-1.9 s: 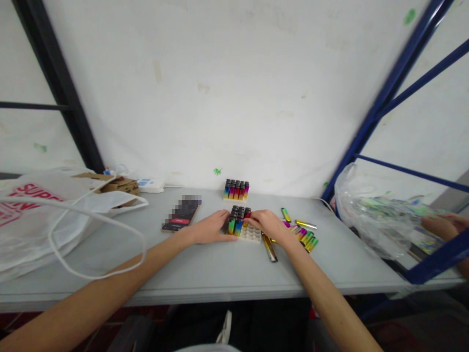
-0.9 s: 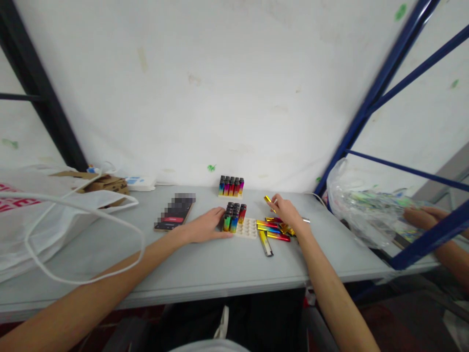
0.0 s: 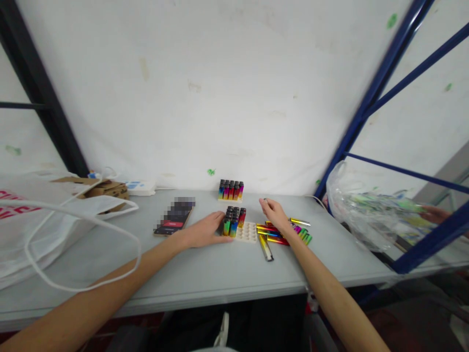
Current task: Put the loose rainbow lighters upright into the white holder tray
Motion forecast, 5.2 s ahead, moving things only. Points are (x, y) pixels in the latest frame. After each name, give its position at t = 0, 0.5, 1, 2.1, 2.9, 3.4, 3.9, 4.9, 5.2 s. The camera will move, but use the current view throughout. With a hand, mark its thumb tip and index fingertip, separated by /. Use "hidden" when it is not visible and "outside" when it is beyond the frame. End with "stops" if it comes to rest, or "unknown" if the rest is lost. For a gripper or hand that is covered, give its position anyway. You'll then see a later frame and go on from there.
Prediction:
silver and gold lighter: (266, 203) (265, 205) (264, 205) (244, 219) stops
green and gold lighter: (282, 214) (282, 214) (282, 214) (282, 214) (277, 207) (275, 204) (272, 205) (265, 206) (264, 208)
right hand: (260, 200)/(265, 211) (259, 204)/(267, 212) (258, 206)/(265, 213) (242, 218)/(253, 227) (266, 202)/(265, 207) (272, 206)/(271, 204) unknown

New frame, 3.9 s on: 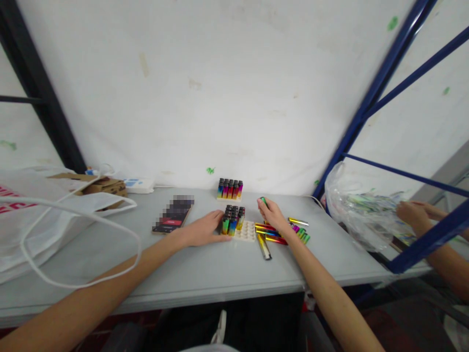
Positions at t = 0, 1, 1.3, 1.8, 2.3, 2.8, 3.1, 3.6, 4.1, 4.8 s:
green and gold lighter: (271, 204) (264, 206) (263, 207) (262, 205) (251, 222) (243, 224) stops
purple and gold lighter: hidden hidden hidden hidden hidden hidden hidden (271, 223) (273, 220) (266, 208)

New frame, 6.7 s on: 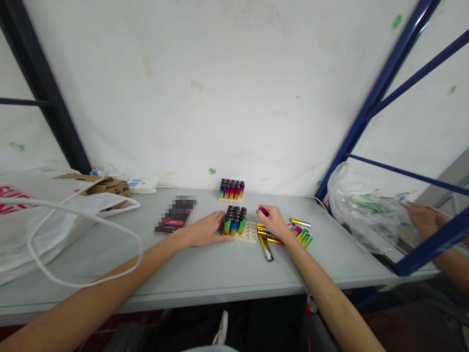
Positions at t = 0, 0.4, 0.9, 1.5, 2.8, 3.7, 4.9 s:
purple and gold lighter: (264, 210) (264, 210) (258, 212) (245, 227) (240, 229) stops
orange-red and gold lighter: hidden hidden hidden hidden (267, 227) (264, 209) (272, 203)
right hand: (257, 212)/(264, 218) (254, 210)/(262, 217) (258, 205)/(261, 214) (244, 229)/(249, 229) (270, 230)/(270, 228) (263, 202)/(262, 206) (264, 200)/(272, 210)

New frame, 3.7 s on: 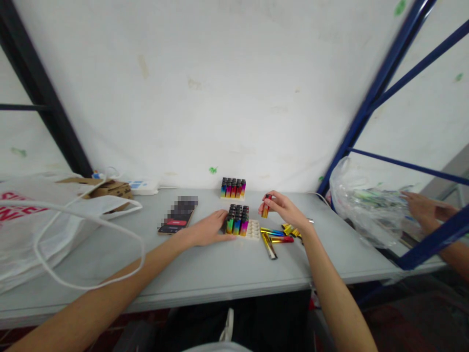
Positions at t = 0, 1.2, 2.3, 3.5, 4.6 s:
orange-red and gold lighter: (266, 207) (275, 201) (270, 200) (251, 216) (251, 216)
right hand: (265, 200)/(264, 204) (266, 198)/(274, 208) (262, 198)/(262, 207) (258, 219)/(255, 217) (266, 231)/(264, 229)

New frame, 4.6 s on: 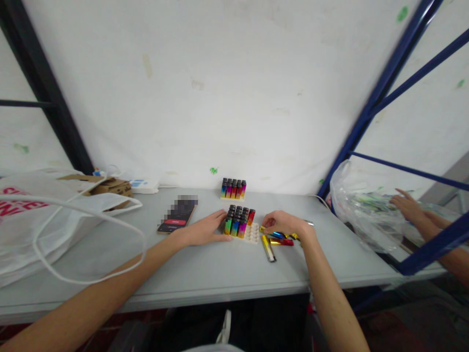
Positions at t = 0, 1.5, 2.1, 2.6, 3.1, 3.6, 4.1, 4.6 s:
blue and gold lighter: (273, 232) (272, 201) (270, 200) (271, 198) (272, 201) (270, 204) (260, 216) (254, 219)
right hand: (265, 233)/(263, 231) (263, 199)/(268, 197) (263, 198)/(270, 205) (261, 196)/(268, 207) (262, 200)/(272, 210) (261, 203)/(269, 211) (257, 210)/(259, 213) (255, 219)/(259, 217)

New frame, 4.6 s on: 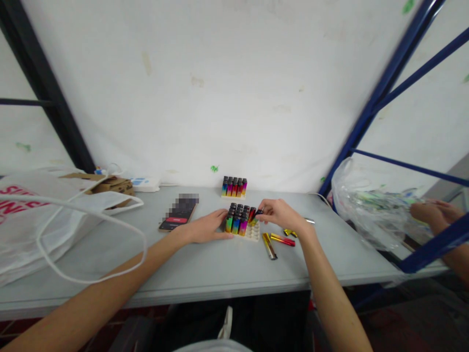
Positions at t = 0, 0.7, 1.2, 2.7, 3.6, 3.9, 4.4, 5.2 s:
red and gold lighter: (283, 240) (283, 240) (283, 240) (267, 194) (269, 200) (264, 197) (255, 221) (252, 222)
right hand: (256, 217)/(260, 216) (253, 217)/(258, 218) (249, 218)/(261, 223) (263, 193)/(263, 203) (258, 198)/(266, 208) (258, 199)/(259, 205) (254, 218)/(256, 218) (254, 227)/(266, 230)

